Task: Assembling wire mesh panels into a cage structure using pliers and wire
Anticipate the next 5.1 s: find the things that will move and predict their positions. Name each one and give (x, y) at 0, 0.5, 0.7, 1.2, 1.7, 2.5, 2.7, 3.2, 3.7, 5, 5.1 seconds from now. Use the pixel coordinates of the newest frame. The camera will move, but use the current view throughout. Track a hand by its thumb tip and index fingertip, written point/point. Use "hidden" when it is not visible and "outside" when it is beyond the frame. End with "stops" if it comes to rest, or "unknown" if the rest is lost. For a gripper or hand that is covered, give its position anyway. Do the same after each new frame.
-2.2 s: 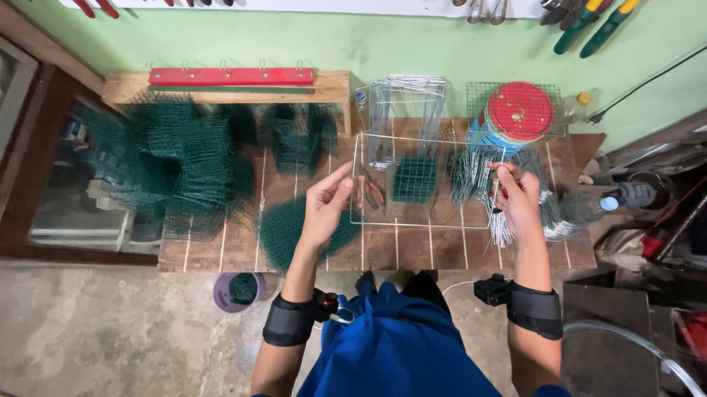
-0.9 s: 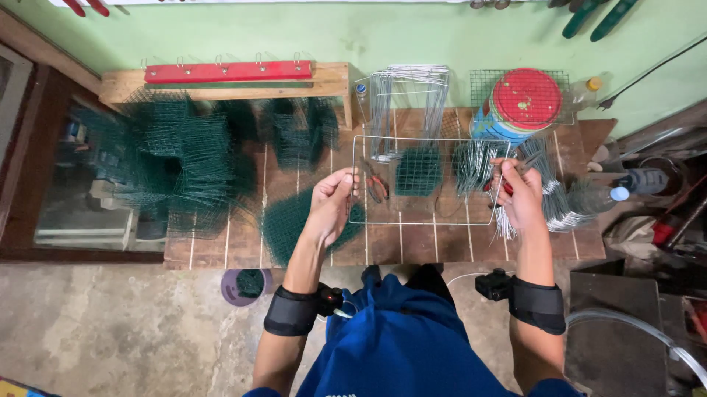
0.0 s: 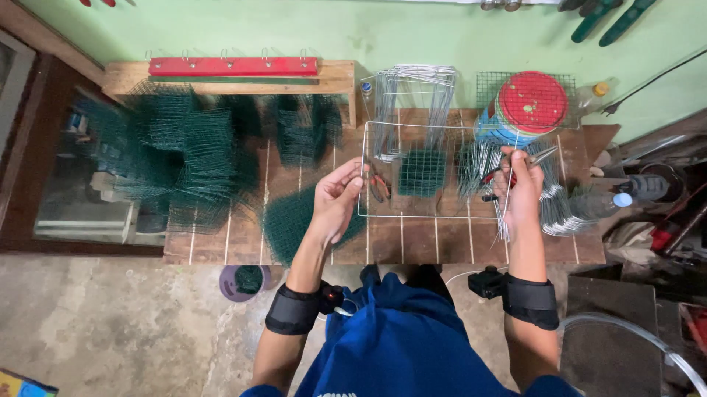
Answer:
rectangular wire frame with green mesh panel: (436, 172) (448, 159) (445, 161) (439, 169) (440, 167) (412, 166) (409, 167) (404, 167) (407, 165) (388, 152) (388, 152)
red-handled pliers: (514, 174) (527, 171) (525, 171) (517, 170) (515, 171) (496, 183) (493, 189) (489, 187) (491, 184) (468, 204) (468, 204)
left hand: (361, 182)/(362, 161) (360, 185)/(370, 166) (357, 184)/(366, 171) (354, 200)/(359, 190) (356, 195)/(356, 184) (333, 178)/(332, 164) (330, 177)/(329, 162) (325, 177)/(324, 162) (336, 184)/(331, 162) (318, 176)/(310, 159) (318, 177)/(310, 159)
right hand: (517, 153)/(506, 152) (534, 151)/(520, 151) (533, 151)/(519, 149) (529, 150)/(510, 156) (528, 150)/(508, 156) (494, 170)/(488, 168) (489, 172)/(486, 170) (481, 179)/(473, 174) (484, 176)/(480, 173) (458, 194)/(450, 200) (460, 192)/(450, 197)

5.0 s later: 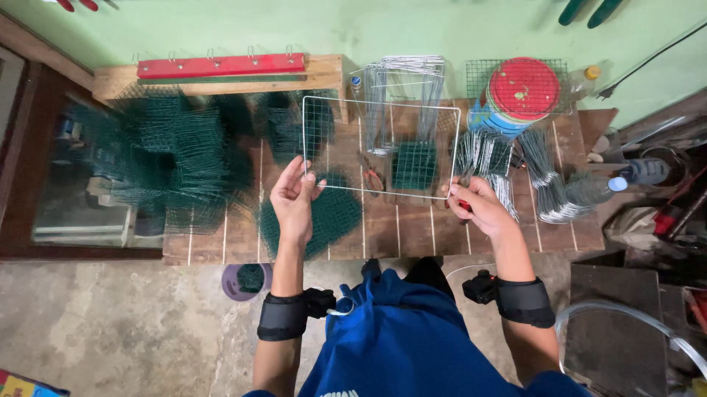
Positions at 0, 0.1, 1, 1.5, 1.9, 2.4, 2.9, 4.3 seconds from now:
rectangular wire frame with green mesh panel: (380, 147) (380, 147) (385, 147) (385, 147) (388, 148) (382, 138) (367, 164) (413, 70)
red-handled pliers: (463, 196) (463, 196) (461, 196) (462, 195) (465, 196) (480, 172) hidden (471, 144)
left hand: (310, 175)/(301, 158) (310, 176)/(302, 157) (316, 178)/(307, 158) (317, 176)/(309, 158) (321, 180)/(313, 160) (303, 145)/(296, 127) (312, 120)/(315, 111) (391, 177)/(333, 126)
right hand: (453, 187)/(445, 193) (454, 185)/(444, 190) (457, 189)/(453, 186) (454, 188)/(449, 188) (460, 185)/(457, 186) (465, 163)/(456, 160) (427, 201)/(421, 183) (452, 132)/(446, 146)

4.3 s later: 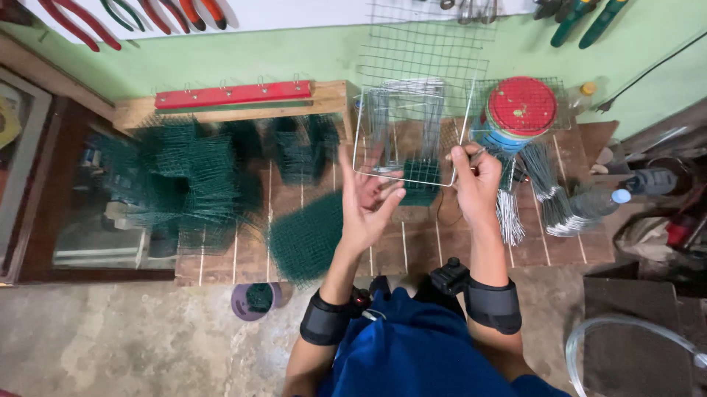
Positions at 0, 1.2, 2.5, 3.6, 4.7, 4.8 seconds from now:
rectangular wire frame with green mesh panel: (418, 94) (454, 73) (433, 61) (444, 71) (471, 77) (467, 77)
red-handled pliers: (475, 161) (489, 168) hidden (472, 187) (497, 171) (496, 171)
left hand: (398, 193)/(343, 146) (443, 181)/(435, 151) (464, 160)/(462, 142) (463, 156)/(467, 142) (478, 167)/(474, 141) (478, 167)/(472, 141)
right hand: (456, 150)/(451, 164) (460, 177)/(471, 141) (474, 170)/(462, 166) (475, 163)/(461, 179) (486, 172)/(480, 162) (486, 171)/(478, 163)

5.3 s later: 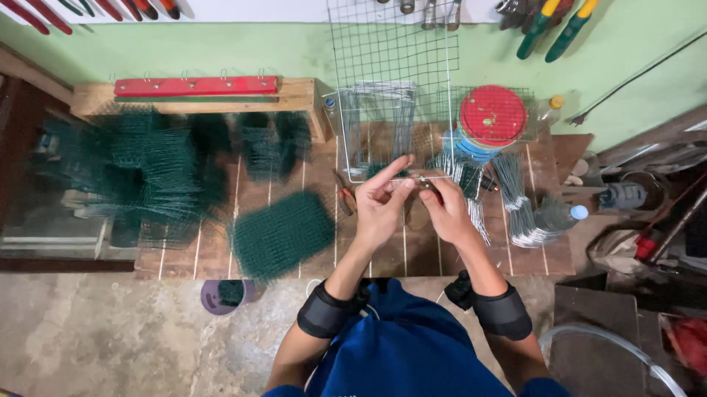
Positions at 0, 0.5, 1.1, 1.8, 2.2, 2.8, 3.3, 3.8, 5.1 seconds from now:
rectangular wire frame with green mesh panel: (395, 88) (409, 96) (360, 102) (305, 100) (302, 99) (290, 82) (302, 73) (336, 75) (379, 101)
red-handled pliers: (430, 189) (433, 194) (393, 190) (343, 188) (356, 180) hidden hidden (386, 181) (411, 185)
left hand: (410, 183)/(406, 156) (412, 188)/(411, 161) (367, 188)/(368, 163) (317, 187)/(321, 172) (320, 192)/(320, 172) (326, 184)/(325, 171) (337, 179)/(335, 160) (364, 177)/(362, 154) (391, 185)/(388, 161)
right hand: (420, 191)/(415, 175) (421, 192)/(418, 173) (381, 190)/(382, 172) (333, 189)/(335, 172) (333, 190)/(344, 170) (337, 183)/(346, 173) (344, 175)/(358, 161) (370, 182)/(381, 170) (398, 186)/(410, 177)

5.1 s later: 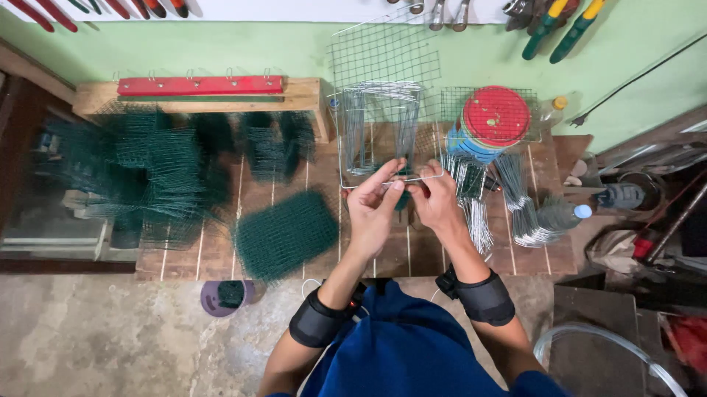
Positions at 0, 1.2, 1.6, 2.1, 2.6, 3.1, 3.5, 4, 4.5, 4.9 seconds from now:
rectangular wire frame with green mesh panel: (389, 101) (365, 85) (398, 101) (448, 133) (442, 126) (435, 99) (413, 93) (423, 122) (397, 109) (376, 116)
red-handled pliers: (419, 184) (417, 187) (425, 190) (449, 175) (455, 177) (463, 178) (438, 194) (446, 189) (425, 202) (428, 209)
left hand: (400, 185)/(397, 160) (402, 183)/(400, 166) (406, 185)/(407, 161) (414, 191)/(420, 167) (423, 192)/(427, 168) (431, 188)/(435, 165) (418, 186)/(420, 163) (415, 194)/(418, 174) (400, 196)/(404, 180) (388, 203)/(383, 177)
right hand: (406, 185)/(418, 176) (407, 184)/(408, 184) (414, 192)/(424, 185) (429, 200)/(439, 175) (434, 200)/(446, 174) (434, 192)/(450, 178) (424, 191)/(433, 192) (426, 198)/(437, 181) (408, 201)/(421, 198) (409, 211)/(426, 201)

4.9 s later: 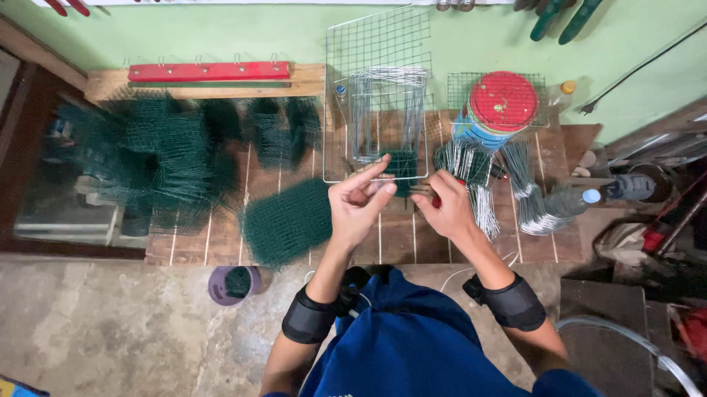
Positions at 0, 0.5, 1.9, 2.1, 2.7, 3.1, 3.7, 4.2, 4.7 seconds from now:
rectangular wire frame with green mesh panel: (378, 99) (383, 116) (385, 99) (400, 96) (421, 99) (421, 97) (428, 89) (433, 69) (416, 75)
red-handled pliers: (430, 195) (438, 188) (450, 190) (463, 185) (472, 194) (469, 194) (473, 189) (487, 175) (489, 155)
left hand: (390, 188)/(385, 161) (399, 194)/(396, 177) (398, 192)/(396, 173) (393, 191)/(383, 163) (392, 198)/(389, 166) (389, 201)/(388, 167) (395, 194)/(387, 158) (408, 174)/(403, 155) (403, 164)/(407, 141)
right hand: (411, 197)/(428, 188) (439, 191)/(422, 183) (432, 180)/(424, 182) (448, 176)/(441, 180) (457, 186)/(448, 187) (454, 186)/(447, 187) (458, 182)/(451, 183) (470, 166)/(465, 169) (474, 149)/(471, 152)

